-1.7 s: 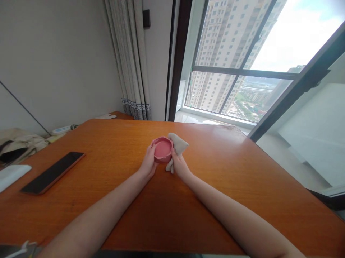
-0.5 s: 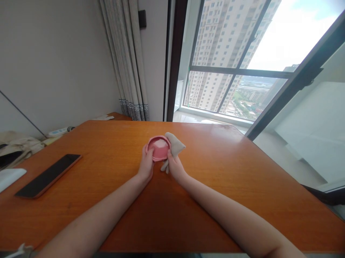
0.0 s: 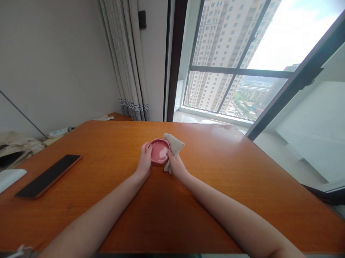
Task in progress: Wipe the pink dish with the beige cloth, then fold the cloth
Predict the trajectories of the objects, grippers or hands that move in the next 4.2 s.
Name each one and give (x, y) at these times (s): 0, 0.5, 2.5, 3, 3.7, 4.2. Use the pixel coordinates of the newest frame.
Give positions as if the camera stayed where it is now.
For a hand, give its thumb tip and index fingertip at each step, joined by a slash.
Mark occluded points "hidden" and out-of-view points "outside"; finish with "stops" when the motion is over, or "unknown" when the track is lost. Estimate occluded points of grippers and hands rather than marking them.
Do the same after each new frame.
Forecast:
pink faceted dish: (159, 152) (158, 149) (155, 146) (179, 149) (218, 148) (218, 149)
beige cloth: (173, 148) (174, 151) hidden (166, 156) (165, 156) (167, 170)
left hand: (152, 145)/(151, 142) (151, 143)/(155, 142) (148, 142)/(148, 140) (168, 155)/(170, 150) (168, 164)/(167, 167) (171, 162)/(167, 165)

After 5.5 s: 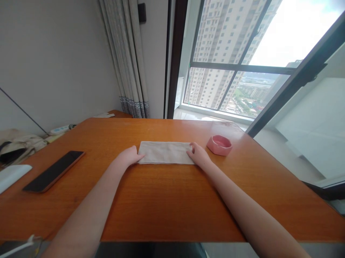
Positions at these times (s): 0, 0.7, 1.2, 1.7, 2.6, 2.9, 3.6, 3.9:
beige cloth: (165, 153) (166, 152) (167, 152) (164, 152) (161, 155) (160, 156) (169, 160) (193, 172)
left hand: (146, 157)/(138, 160) (145, 150)/(142, 149) (146, 152)/(145, 148) (152, 148)/(149, 141) (163, 160)/(167, 159) (166, 166)/(170, 163) (163, 155)/(166, 149) (160, 154)/(162, 150)
right hand: (188, 151)/(189, 146) (189, 153)/(185, 147) (191, 153)/(187, 147) (177, 153)/(183, 144) (173, 160)/(171, 149) (175, 159)/(174, 144) (167, 165)/(166, 152) (201, 180)/(192, 168)

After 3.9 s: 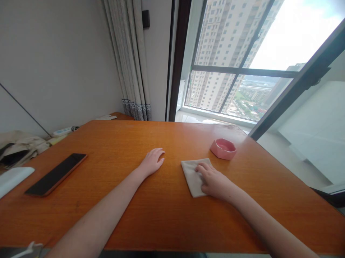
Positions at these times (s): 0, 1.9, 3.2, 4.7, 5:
pink faceted dish: (223, 149) hidden (121, 143) stops
beige cloth: (197, 176) (249, 188) (237, 184) (94, 179) (92, 179)
left hand: (164, 158)/(165, 153) (175, 165)/(175, 165) (129, 147)/(125, 149) (99, 176)/(102, 166) (166, 158)/(168, 158)

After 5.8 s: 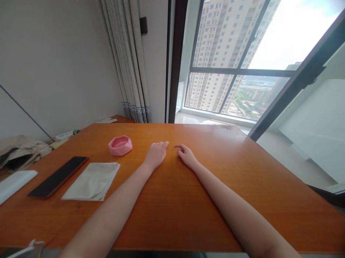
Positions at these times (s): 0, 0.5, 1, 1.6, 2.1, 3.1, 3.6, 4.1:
pink faceted dish: (120, 145) (121, 143) (165, 148) (166, 154) (166, 154) (166, 154) (163, 153) (163, 146)
beige cloth: (93, 181) (93, 181) (93, 181) (93, 181) (99, 180) (185, 129) (167, 153) (167, 153)
left hand: (165, 151)/(169, 145) (130, 148)/(126, 146) (168, 159)/(167, 157) (170, 165)/(169, 162) (95, 163)/(96, 160) (158, 144)/(160, 141) (161, 150)/(159, 144) (161, 148)/(158, 150)
right hand: (179, 152)/(175, 148) (184, 146)/(182, 144) (186, 146)/(185, 141) (186, 146)/(185, 140) (185, 146)/(183, 142) (184, 135)/(179, 134) (166, 163)/(167, 161) (163, 160)/(163, 161)

